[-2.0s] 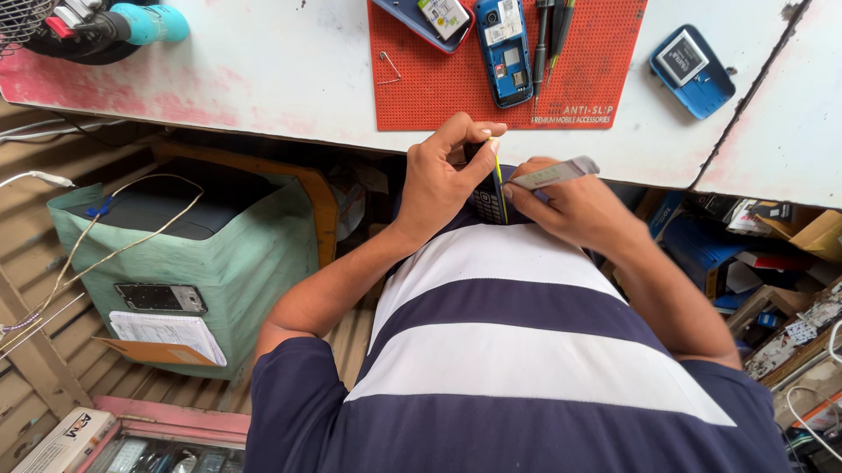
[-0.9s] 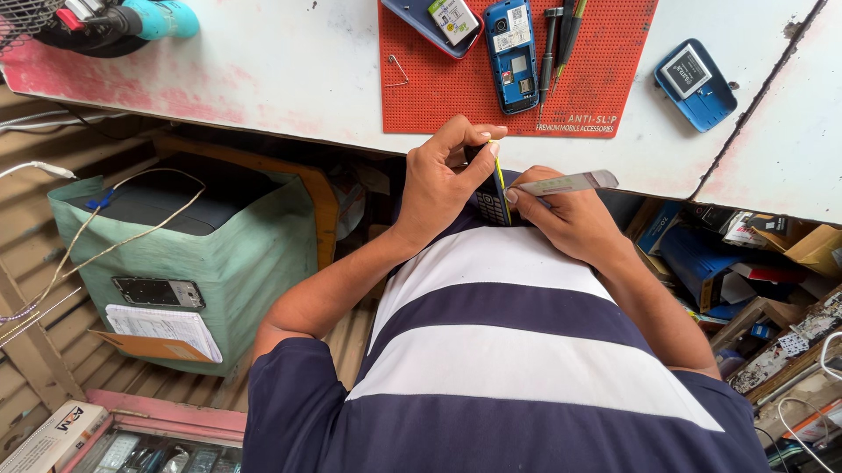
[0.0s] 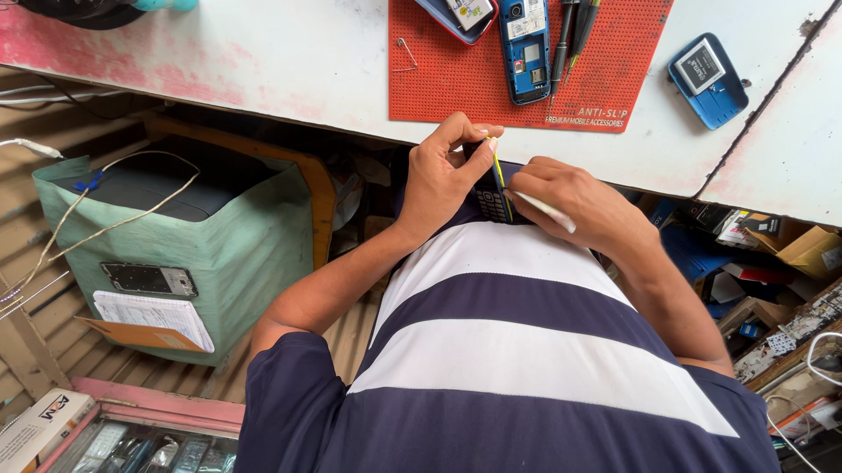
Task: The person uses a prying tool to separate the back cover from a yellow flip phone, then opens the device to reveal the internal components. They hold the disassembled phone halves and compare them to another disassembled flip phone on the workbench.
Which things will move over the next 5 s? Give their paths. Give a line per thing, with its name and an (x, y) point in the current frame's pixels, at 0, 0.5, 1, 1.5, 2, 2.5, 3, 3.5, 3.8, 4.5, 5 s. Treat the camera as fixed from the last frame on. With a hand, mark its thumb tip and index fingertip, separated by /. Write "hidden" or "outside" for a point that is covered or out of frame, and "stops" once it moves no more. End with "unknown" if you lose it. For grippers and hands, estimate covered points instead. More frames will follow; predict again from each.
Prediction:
yellow and black keypad phone: (493, 187) (520, 173) (549, 200) (557, 199) (554, 198) (537, 217) (532, 224) (533, 224) (538, 225) (536, 230) (539, 218)
flat metal prying tool: (543, 210) (644, 183) (679, 243) (681, 233) (669, 230) (629, 232) (614, 221) (622, 243) (628, 210) (581, 269) (627, 231)
left hand: (495, 139)/(480, 149) (540, 161)/(518, 112) (563, 225)/(576, 185) (539, 196)/(553, 178) (536, 194)/(548, 177) (520, 229)/(527, 199) (515, 229)/(524, 204) (516, 230)/(522, 205) (515, 215)/(519, 206) (511, 217)/(512, 212) (524, 191)/(523, 187)
right hand: (514, 206)/(519, 194) (571, 154)/(565, 159) (618, 182)/(620, 151) (611, 209)/(602, 179) (590, 212)/(612, 200) (568, 227)/(580, 216) (566, 225)/(572, 213) (559, 223)/(570, 213) (569, 227)/(574, 213) (559, 235)/(567, 226) (560, 231)/(570, 224)

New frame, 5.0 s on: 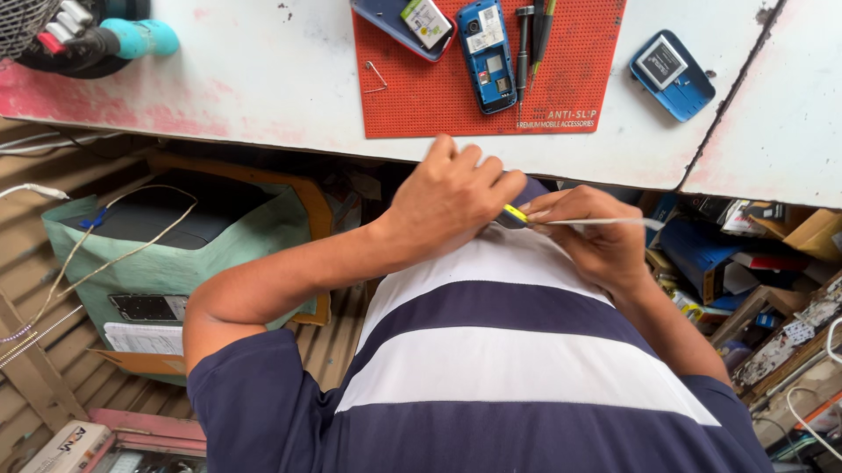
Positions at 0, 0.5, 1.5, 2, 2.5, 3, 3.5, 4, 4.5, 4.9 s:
yellow and black keypad phone: (510, 215) (504, 200) (480, 79) (491, 87) (493, 89) (498, 91) (499, 96) (489, 99) (479, 123) (470, 148)
flat metal prying tool: (597, 222) (551, 182) (625, 117) (622, 180) (615, 182) (583, 189) (569, 204) (573, 167) (566, 173) (549, 182)
left hand: (495, 190)/(492, 187) (482, 184)/(491, 169) (503, 86)/outside (513, 102)/(450, 3) (520, 105)/(454, 5) (530, 111)/(472, 13) (529, 116)/(477, 15) (512, 107)/(468, 28) (497, 126)/(468, 74) (485, 155)/(459, 106)
right hand: (534, 226)/(541, 219) (528, 202)/(519, 194) (589, 119)/(596, 107) (552, 143)/(570, 128) (549, 142)/(566, 128) (546, 154)/(560, 135) (544, 154)/(552, 144) (539, 145)/(547, 129) (526, 163)/(534, 150) (511, 183)/(517, 173)

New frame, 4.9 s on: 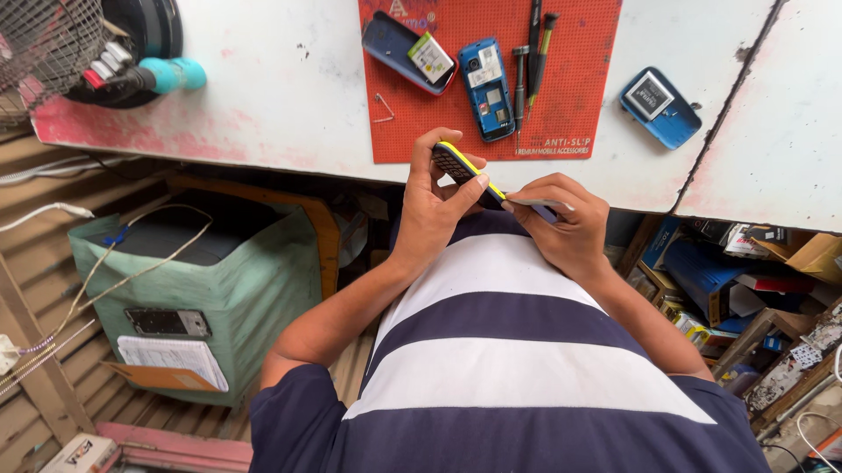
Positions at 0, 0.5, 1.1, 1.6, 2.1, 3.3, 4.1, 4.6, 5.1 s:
yellow and black keypad phone: (468, 175) (468, 181) (470, 182) (469, 181) (478, 183) (474, 179) (492, 150) stops
flat metal prying tool: (542, 205) (520, 230) (525, 210) (534, 190) (557, 209) (582, 186) (586, 236) (541, 246) (592, 204)
left hand: (482, 181)/(458, 137) (482, 190)/(461, 147) (487, 189)/(466, 151) (487, 186)/(464, 146) (496, 188)/(474, 140) (482, 177)/(459, 125) (518, 178)/(466, 85) (525, 175)/(459, 84) (522, 167)/(462, 73)
right hand: (508, 206)/(512, 197) (505, 215)/(505, 203) (502, 210)/(507, 200) (505, 208)/(508, 196) (513, 212)/(517, 205) (528, 194)/(529, 183) (536, 202)/(546, 190) (530, 206)/(534, 197) (539, 193)/(545, 183)

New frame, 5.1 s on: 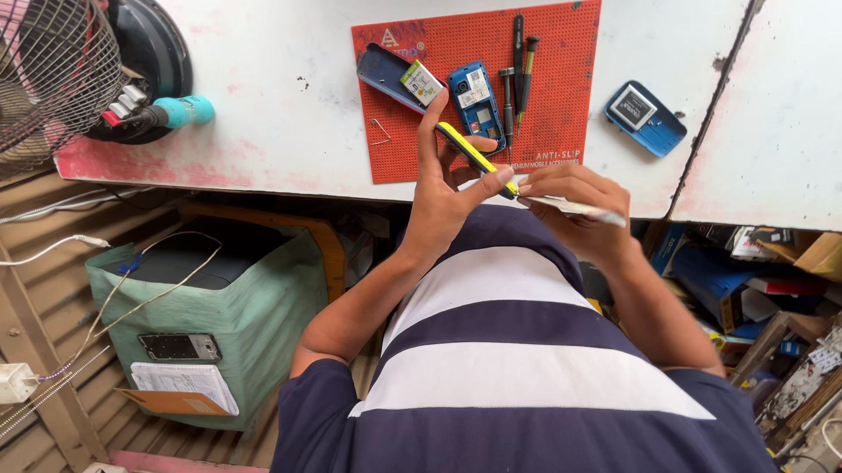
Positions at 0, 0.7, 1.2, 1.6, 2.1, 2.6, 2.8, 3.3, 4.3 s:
yellow and black keypad phone: (476, 160) (478, 160) (480, 164) (481, 167) (479, 164) (485, 160) (485, 159) (488, 160) (471, 197)
flat metal prying tool: (574, 208) (551, 215) (545, 232) (540, 239) (564, 203) (582, 176) (567, 199) (571, 187) (517, 244)
left hand: (506, 176)/(445, 93) (498, 162)/(468, 118) (502, 166)/(475, 118) (502, 170)/(477, 117) (499, 173)/(464, 101) (526, 197)/(455, 95) (527, 196)/(457, 93) (528, 195)/(469, 98) (507, 229)/(463, 156)
right hand: (525, 199)/(529, 190) (518, 192)/(525, 181) (520, 203)/(523, 189) (518, 205)/(520, 192) (517, 192)/(527, 187) (529, 190)/(534, 176) (533, 189)/(536, 173) (520, 188)/(525, 175) (497, 223)/(501, 213)

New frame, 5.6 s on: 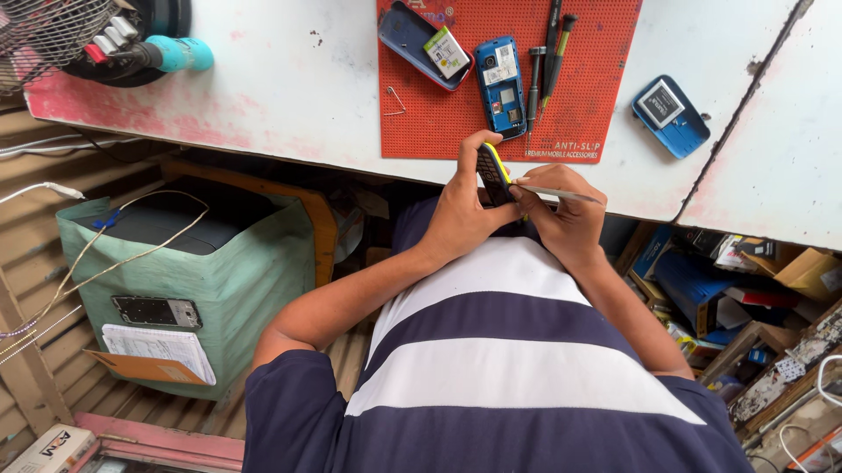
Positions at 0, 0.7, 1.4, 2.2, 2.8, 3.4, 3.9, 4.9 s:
yellow and black keypad phone: (495, 175) (498, 175) (500, 178) (519, 188) (532, 183) (529, 189) (529, 195) (529, 150)
flat metal prying tool: (556, 193) (533, 207) (533, 205) (573, 215) (614, 217) (608, 192) (587, 198) (649, 151)
left hand: (527, 207)/(495, 136) (524, 198)/(502, 138) (528, 195)/(510, 138) (534, 211)/(532, 134) (522, 201)/(543, 133) (509, 199)/(541, 138) (515, 214)/(540, 139) (533, 147)/(553, 119)
right hand: (514, 189)/(521, 182) (509, 196)/(516, 178) (509, 179)/(516, 165) (538, 193)/(543, 174) (556, 193)/(571, 187) (550, 194)/(561, 186) (549, 191)/(557, 186) (576, 161)/(579, 157)

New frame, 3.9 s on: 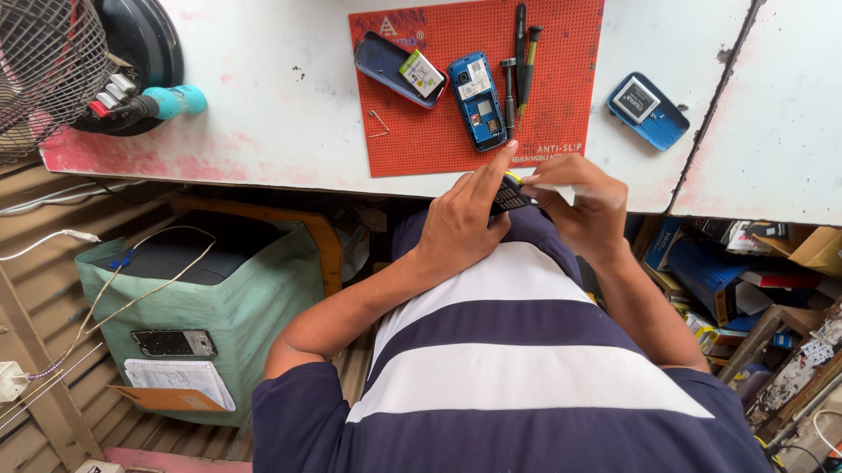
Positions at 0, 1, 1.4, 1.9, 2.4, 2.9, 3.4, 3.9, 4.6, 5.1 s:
yellow and black keypad phone: (509, 194) (504, 151) (524, 132) (500, 113) (499, 121) (497, 118) (498, 119) (494, 121) (501, 126) (503, 132)
flat metal prying tool: (566, 192) (618, 141) (650, 155) (619, 198) (580, 222) (578, 223) (572, 217) (585, 187) (590, 171) (576, 192)
left hand: (500, 214)/(511, 140) (507, 148)/(520, 120) (519, 126)/(571, 98) (509, 122)/(461, 51) (515, 128)/(468, 67) (517, 131)/(464, 65) (523, 141)/(470, 65) (504, 127)/(472, 63) (517, 131)/(487, 59) (519, 138)/(492, 60)
right hand: (529, 188)/(535, 183) (550, 157)/(553, 153) (588, 152)/(589, 144) (553, 157)/(569, 153) (538, 165)/(564, 157) (546, 163)/(556, 154) (535, 175)/(548, 158) (535, 160)/(546, 153) (534, 157)/(542, 149) (526, 167)/(537, 154)

